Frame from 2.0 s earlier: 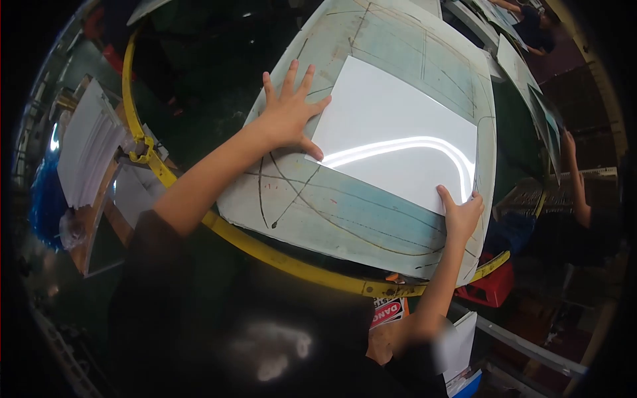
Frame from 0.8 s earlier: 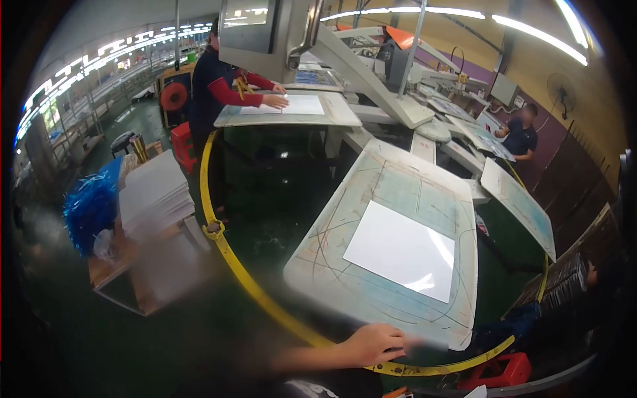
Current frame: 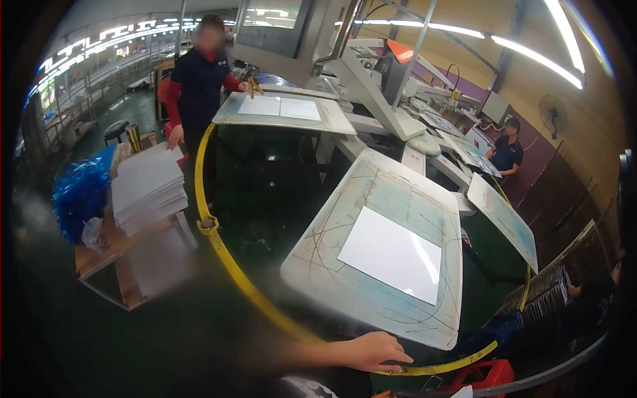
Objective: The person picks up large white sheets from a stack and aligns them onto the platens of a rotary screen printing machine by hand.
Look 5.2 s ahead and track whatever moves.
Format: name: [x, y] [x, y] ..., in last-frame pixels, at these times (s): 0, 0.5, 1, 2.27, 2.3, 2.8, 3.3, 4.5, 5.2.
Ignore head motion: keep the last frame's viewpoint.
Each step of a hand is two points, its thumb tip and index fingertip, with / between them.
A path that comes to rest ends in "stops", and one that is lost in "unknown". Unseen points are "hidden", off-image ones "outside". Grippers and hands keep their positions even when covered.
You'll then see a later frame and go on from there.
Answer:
glossy white sheet: hidden [477, 384] [448, 328] [404, 272] [403, 267] [397, 253] stops

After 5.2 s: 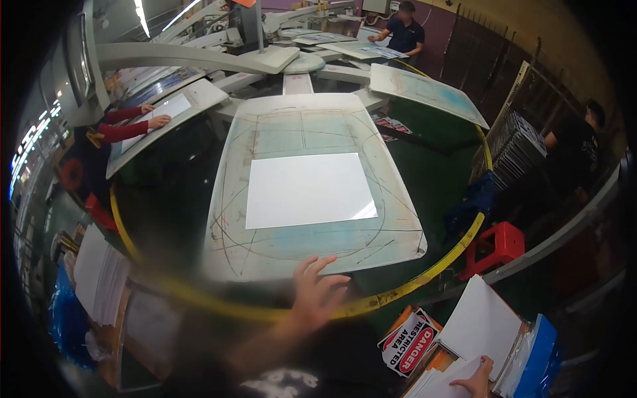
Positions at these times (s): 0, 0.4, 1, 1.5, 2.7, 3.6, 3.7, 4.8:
glossy white sheet: [450, 384] [453, 384] [460, 380] [471, 351] [349, 222] [305, 185] [303, 188] [309, 192]
left hand: [339, 289]/[342, 279] [337, 294]/[339, 286] [330, 295]/[331, 286] [374, 321]/[377, 308] [289, 259]/[268, 237] [259, 223]/[247, 190] [259, 225]/[247, 193] [259, 224]/[252, 187]
right hand: [457, 378]/[482, 358] [477, 364]/[484, 364] [500, 347]/[494, 357] [513, 292]/[513, 306] [422, 264]/[443, 252] [353, 199]/[382, 190] [350, 201]/[378, 192] [348, 218]/[354, 203]

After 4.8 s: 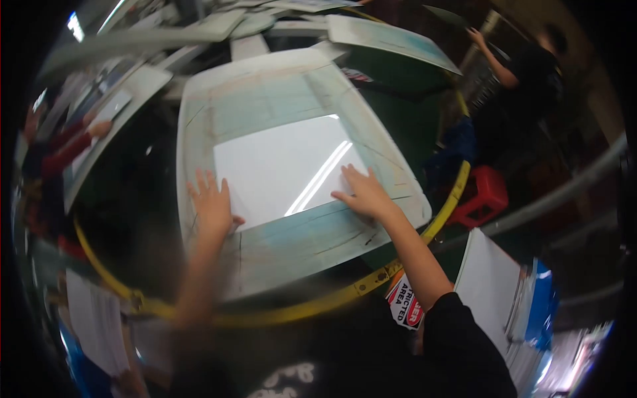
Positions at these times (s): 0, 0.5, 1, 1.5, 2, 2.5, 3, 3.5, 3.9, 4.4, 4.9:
glossy white sheet: hidden [477, 347] [476, 346] [482, 340] [460, 315] [428, 283] [382, 259] [357, 238] [313, 177] [278, 164] [274, 170]
left hand: [241, 223]/[222, 181] outside outside [356, 330]/[361, 328] [424, 348]/[438, 314] [340, 327]/[349, 313] [330, 288]/[316, 273] [301, 278]/[274, 250] [262, 216]/[235, 175] [241, 204]/[212, 163] [240, 210]/[213, 170]
right hand: [344, 194]/[348, 176] [460, 346]/[484, 311] [467, 333]/[497, 302] [511, 300]/[506, 306] [457, 312]/[485, 295] [508, 257]/[497, 240] [451, 253]/[449, 256] [429, 253]/[441, 239] [391, 189]/[402, 174] [351, 172]/[371, 149] [346, 177]/[366, 154]

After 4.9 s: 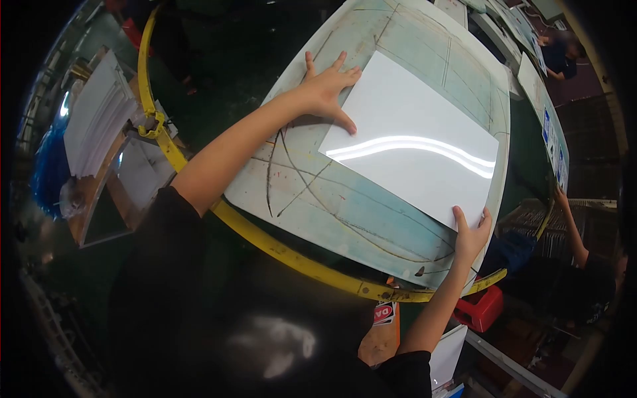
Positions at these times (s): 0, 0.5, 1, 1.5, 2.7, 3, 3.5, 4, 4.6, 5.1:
glossy white sheet: [416, 137] [413, 136] [412, 135] [434, 155] [434, 155] [434, 155] [434, 155] [434, 155] [434, 155] hidden
glossy white sheet: hidden hidden hidden hidden outside outside outside outside [465, 312] [451, 174]
left hand: [349, 136]/[355, 73] [348, 135]/[354, 74] [350, 137]/[354, 82] [357, 195]/[390, 179] [373, 373]/[391, 377] [375, 380]/[392, 384] [388, 387]/[404, 386] outside [408, 314]/[419, 279] [380, 166]/[379, 107]
right hand: [457, 207]/[484, 206] [456, 205]/[481, 204] [454, 207]/[481, 204] [463, 279]/[482, 265] [406, 395]/[413, 395] outside outside outside/[490, 391] [469, 376]/[494, 375] [492, 260]/[523, 258]

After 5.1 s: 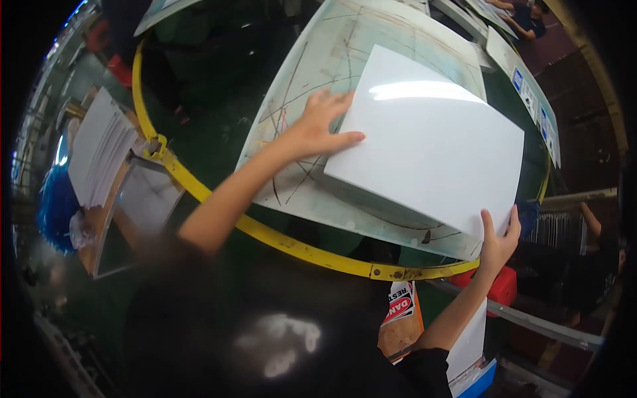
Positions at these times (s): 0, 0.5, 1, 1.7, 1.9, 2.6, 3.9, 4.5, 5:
glossy white sheet: [430, 144] [402, 115] [396, 122] stops
glossy white sheet: hidden hidden hidden hidden hidden hidden outside [484, 363] [472, 271]
left hand: [360, 141]/[352, 96] [336, 130]/[330, 82] [331, 133]/[326, 88] [332, 130]/[329, 92] [332, 130]/[328, 92] [345, 183]/[363, 147] [382, 318]/[399, 312] [409, 349]/[408, 340] [401, 281]/[412, 262]
right hand: [485, 212]/[516, 205] [446, 169]/[484, 162] [440, 170]/[477, 162] unknown

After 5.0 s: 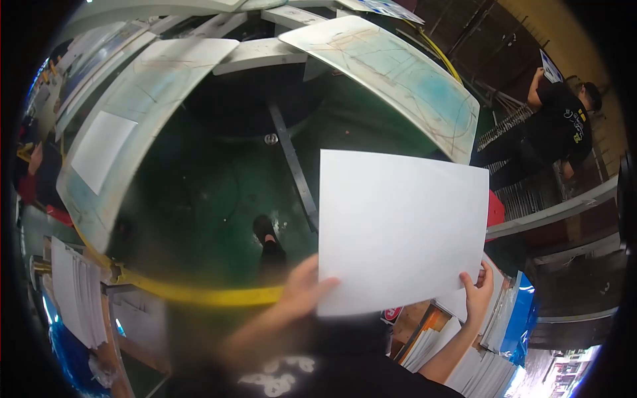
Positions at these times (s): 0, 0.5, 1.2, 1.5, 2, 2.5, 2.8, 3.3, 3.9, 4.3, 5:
glossy white sheet: [400, 231] [318, 179] [264, 137] [263, 146] [261, 146] [261, 146] [261, 146] [264, 148] [286, 155] stops
left hand: [337, 279]/[338, 257] [267, 236]/[239, 193] [226, 186]/[205, 150] [224, 194]/[206, 159] [223, 196]/[204, 160] [224, 196]/[203, 161] [223, 196]/[206, 161] [222, 195]/[206, 162] [252, 238]/[240, 205] [299, 282]/[295, 261] [313, 282]/[316, 263]
right hand: [463, 274]/[479, 262] [394, 220]/[423, 196] [337, 153]/[371, 136] [337, 161]/[370, 142] [335, 162]/[366, 143] [336, 162]/[365, 144] [333, 162]/[365, 144] [336, 164]/[363, 148] [443, 319]/[458, 291] [444, 340]/[463, 318] [448, 344]/[461, 326]

